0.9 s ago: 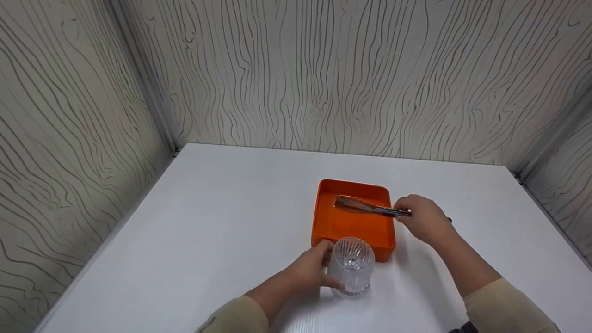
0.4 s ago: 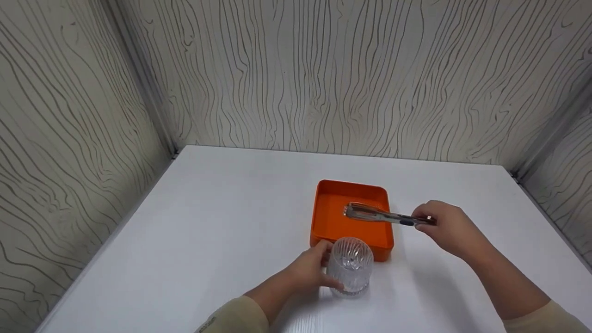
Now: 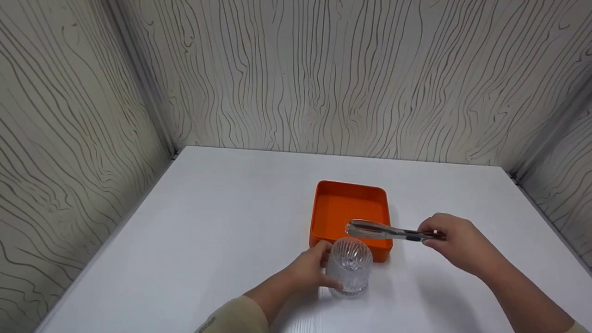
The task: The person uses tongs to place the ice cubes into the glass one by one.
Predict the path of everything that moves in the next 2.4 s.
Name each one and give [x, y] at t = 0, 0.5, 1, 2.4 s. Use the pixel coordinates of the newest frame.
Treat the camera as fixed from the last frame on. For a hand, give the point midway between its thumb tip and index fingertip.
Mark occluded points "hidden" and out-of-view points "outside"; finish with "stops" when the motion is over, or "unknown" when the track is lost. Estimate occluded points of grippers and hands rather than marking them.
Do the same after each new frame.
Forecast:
metal tongs: [397, 233] [397, 248] [397, 243] hidden
clear ice cube: [350, 228] [351, 244] hidden hidden
right hand: [427, 248] [426, 261] [422, 259] unknown

